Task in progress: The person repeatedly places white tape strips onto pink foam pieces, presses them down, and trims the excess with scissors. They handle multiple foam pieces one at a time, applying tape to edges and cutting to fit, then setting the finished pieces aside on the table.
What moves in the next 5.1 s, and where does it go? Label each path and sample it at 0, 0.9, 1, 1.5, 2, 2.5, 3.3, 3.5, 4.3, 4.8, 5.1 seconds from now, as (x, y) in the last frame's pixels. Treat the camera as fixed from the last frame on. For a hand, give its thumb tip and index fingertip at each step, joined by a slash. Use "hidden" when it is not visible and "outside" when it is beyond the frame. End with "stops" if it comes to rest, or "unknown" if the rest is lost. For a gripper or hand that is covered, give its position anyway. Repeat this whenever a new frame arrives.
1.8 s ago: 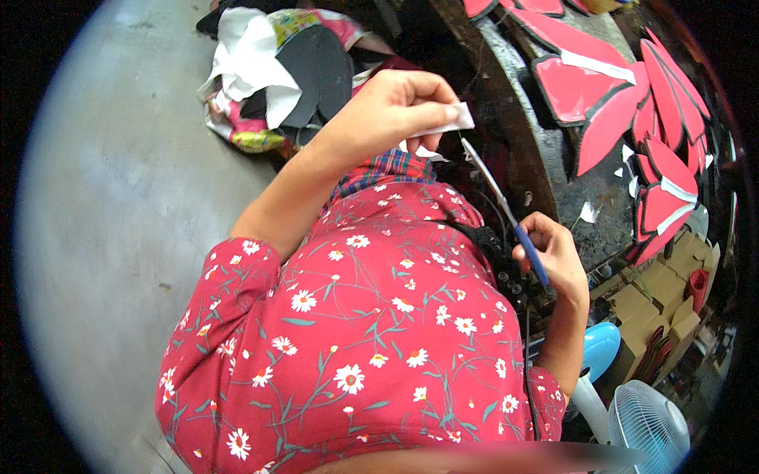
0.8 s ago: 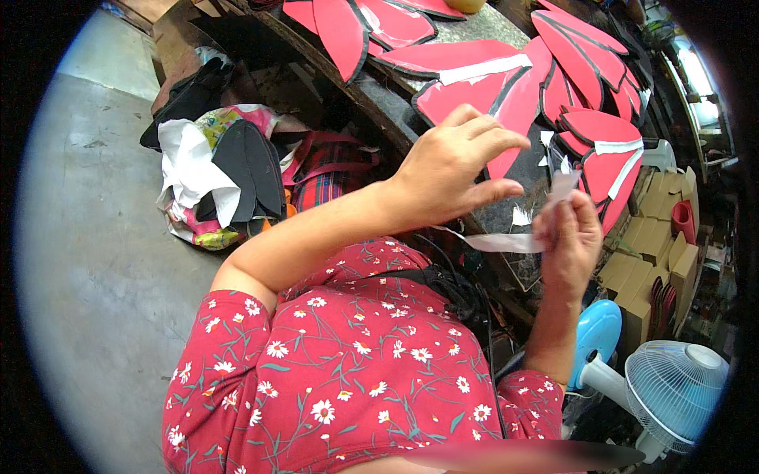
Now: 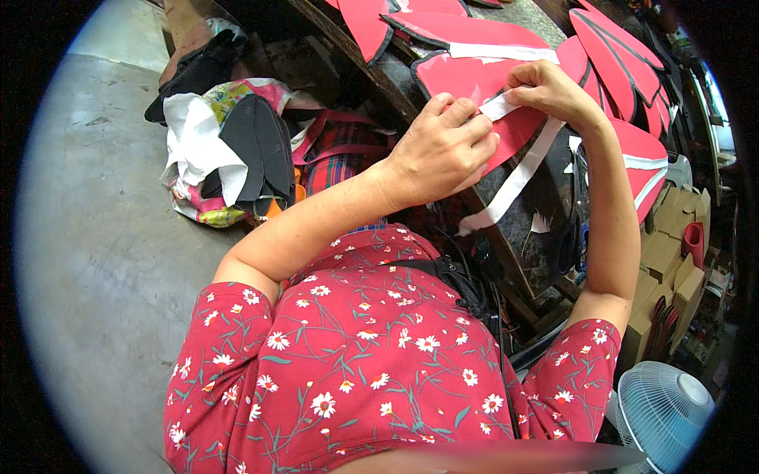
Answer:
blue-handled scissors: (578, 219) (578, 219) (578, 219) (578, 219) (578, 219) (578, 219) (577, 226) (583, 233) (578, 170) (575, 196) (562, 178)
white tape strip: (546, 136) (583, 112) (582, 115) (581, 114) (593, 129) (591, 126) (595, 98) (595, 98) (595, 98) (594, 110) (591, 113)
pink foam piece with black edges: (484, 81) (484, 81) (484, 81) (508, 90) (492, 105) (491, 103) (481, 105) (481, 105) (476, 112) (465, 131) (458, 138)
left hand: (480, 162)/(488, 141) (488, 179)/(501, 150) (497, 171)/(509, 139) (519, 101)/(526, 82) (502, 116)/(521, 95) (528, 101)/(539, 91) (498, 127)/(533, 88) (494, 130)/(533, 86) (488, 142)/(519, 98) (475, 160)/(512, 115) (473, 165)/(508, 123)
right hand: (508, 97)/(515, 99) (558, 61)/(563, 66) (550, 60)/(554, 64) (545, 61)/(550, 71) (572, 88)/(577, 95) (561, 77)/(569, 82) (562, 264)/(584, 259) (577, 265)/(584, 257) (563, 192)/(588, 199) (559, 219)/(586, 219) (550, 204)/(570, 209)

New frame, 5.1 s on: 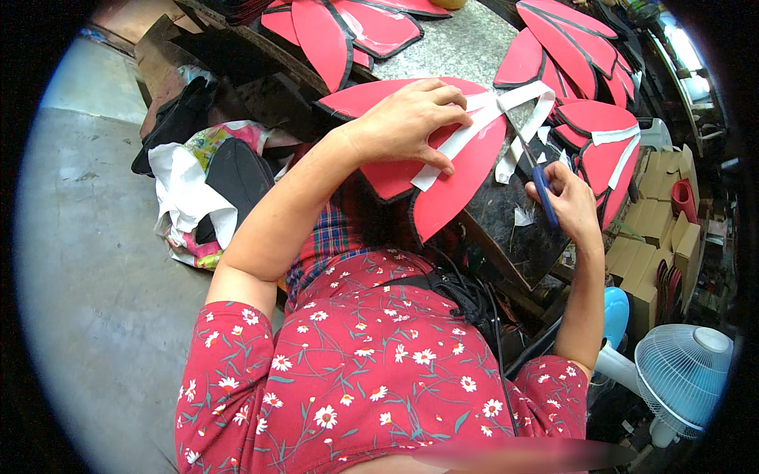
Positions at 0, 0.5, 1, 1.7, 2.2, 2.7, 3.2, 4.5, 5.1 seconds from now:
white tape strip: (543, 95) (543, 95) (543, 95) (543, 95) (543, 95) (543, 95) (537, 99) (547, 124) (504, 93)
pink foam piece with black edges: (427, 145) (426, 144) (428, 143) (451, 159) (627, 151) (604, 142) stops
pink foam piece with black edges: (530, 62) (530, 62) (530, 62) (530, 62) (530, 62) (532, 58) (526, 64) (446, 89) (446, 89)
left hand: (446, 167)/(469, 121) (458, 139)/(468, 102) (456, 131)/(462, 78) (467, 130)/(471, 98) (479, 87)/(484, 71) (514, 61)/(497, 48) (516, 53)/(500, 31) (538, 108)/(531, 116) (446, 102)/(435, 94)
right hand: (526, 188)/(547, 188) (535, 192)/(552, 195) (532, 190)/(549, 195) (533, 195)/(547, 173) (659, 167)/(674, 159) (581, 147)/(607, 126) (547, 95)/(550, 82) (543, 127)/(557, 112) (504, 94)/(503, 98)

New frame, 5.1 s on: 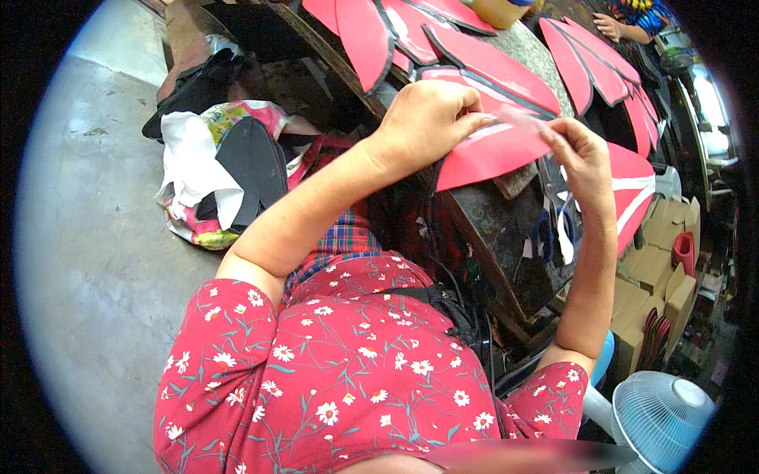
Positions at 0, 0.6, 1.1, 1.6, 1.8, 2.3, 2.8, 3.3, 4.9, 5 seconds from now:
blue-handled scissors: (549, 207) (549, 207) (549, 207) (549, 207) (549, 207) (549, 207) (552, 221) (586, 224) (554, 228) (554, 228)
white tape strip: (549, 133) (504, 97) (523, 110) (554, 121) (558, 120) (558, 122) (582, 139) (582, 139) (587, 125) (585, 127)
pink foam piece with black edges: (489, 107) (489, 107) (489, 107) (489, 107) (489, 107) (489, 107) (489, 107) (490, 140) (497, 110) (497, 110)
left hand: (485, 126)/(474, 115) (481, 165)/(484, 133) (485, 151)/(491, 97) (509, 137)/(502, 107) (510, 139)/(500, 110) (527, 153)/(516, 115) (551, 156)/(553, 115) (520, 155)/(517, 115) (569, 112)/(547, 91) (573, 113)/(552, 100)
right hand: (542, 129)/(539, 131) (504, 86)/(507, 97) (522, 109)/(534, 119) (551, 117)/(560, 131) (553, 115)/(561, 128) (552, 120)/(567, 122) (553, 227)/(570, 222) (573, 241)/(580, 238) (585, 132)/(591, 137) (584, 133)/(590, 138)

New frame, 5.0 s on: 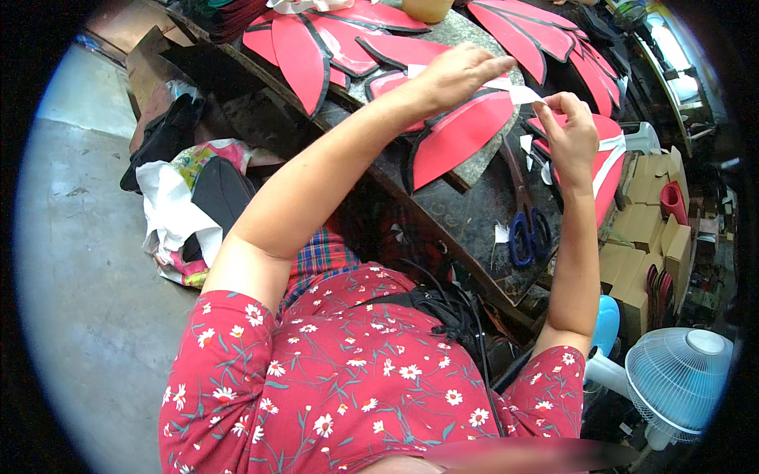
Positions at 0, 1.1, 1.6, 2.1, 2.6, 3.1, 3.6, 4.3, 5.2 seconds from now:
white tape strip: (529, 96) (476, 112) (445, 117) (466, 112) (473, 97) (492, 94) (493, 93) (454, 108) (461, 116)
left hand: (517, 86)/(496, 79) (421, 120)/(423, 104) (421, 117)/(423, 103) (443, 125)/(423, 102) (452, 134)/(468, 117) (472, 109)/(481, 97) (470, 110)/(483, 95) (420, 159)/(428, 118) (439, 112)/(443, 110)
right hand: (535, 104)/(543, 107) (477, 102)/(474, 105) (458, 104)/(461, 105) (494, 110)/(506, 113) (485, 89)/(493, 95) (512, 94)/(519, 103) (511, 92)/(524, 85) (491, 114)/(489, 94) (531, 241)/(544, 223)

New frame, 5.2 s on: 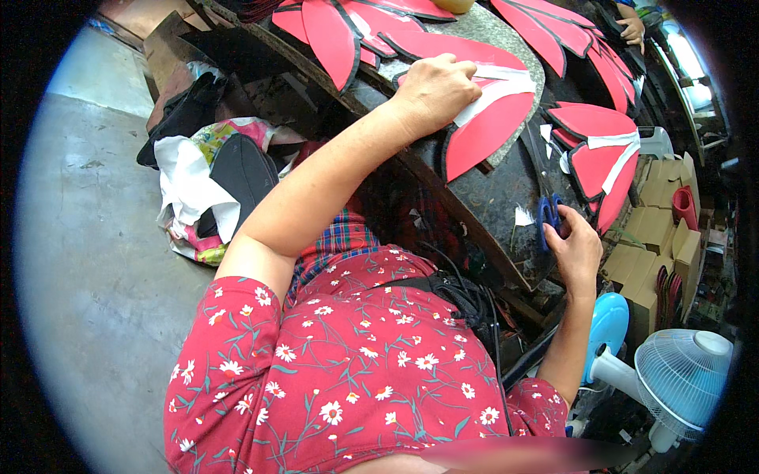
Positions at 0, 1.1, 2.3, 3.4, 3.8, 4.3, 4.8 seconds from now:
white tape strip: (489, 96) (489, 96) (489, 96) (515, 86) (508, 92) stops
glue jar with blue rim: (454, 5) (454, 5) (480, 14) stops
left hand: (464, 97)/(468, 95) (522, 104)/(525, 87) outside (507, 91)/(515, 81) (507, 97)/(503, 90) (506, 98)/(503, 90) (495, 89)/(498, 78)
right hand: (548, 229)/(561, 212) (548, 211)/(569, 210) (472, 24)/(491, 5) (523, 88)/(533, 65) (539, 107)/(531, 84) (533, 112)/(521, 90) (529, 117)/(515, 103)

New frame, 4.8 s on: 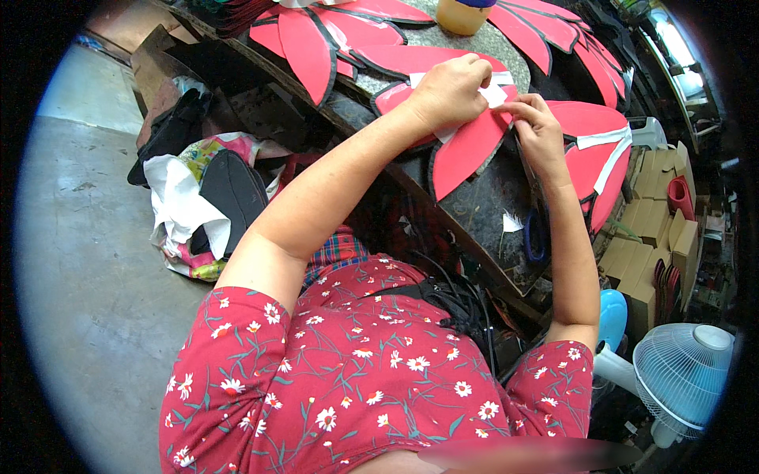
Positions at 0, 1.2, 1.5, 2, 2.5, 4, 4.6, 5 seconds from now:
blue-handled scissors: (535, 204) (535, 204) (535, 204) (535, 198) (556, 209) (527, 195) stops
white tape strip: (491, 96) (492, 90) (511, 88) (457, 113) (477, 106) (591, 156) (605, 155) (602, 158)
pink foam piece with black edges: (451, 111) (451, 111) (451, 111) (447, 107) (454, 112) (566, 158) (589, 148) (585, 150)
left hand: (479, 91)/(482, 80) (480, 92)/(493, 71) (492, 103)/(505, 97) (509, 91)/(514, 64) (515, 88)/(501, 59) (579, 97)/(565, 48) (560, 148)/(564, 114) (539, 138)/(552, 104)
right hand: (516, 118)/(500, 104) (517, 96)/(528, 56) (544, 129)/(558, 92) (536, 238)/(555, 222) (554, 239)/(555, 221) (598, 185)/(614, 157) (608, 182)/(619, 180) (604, 160)/(639, 152)

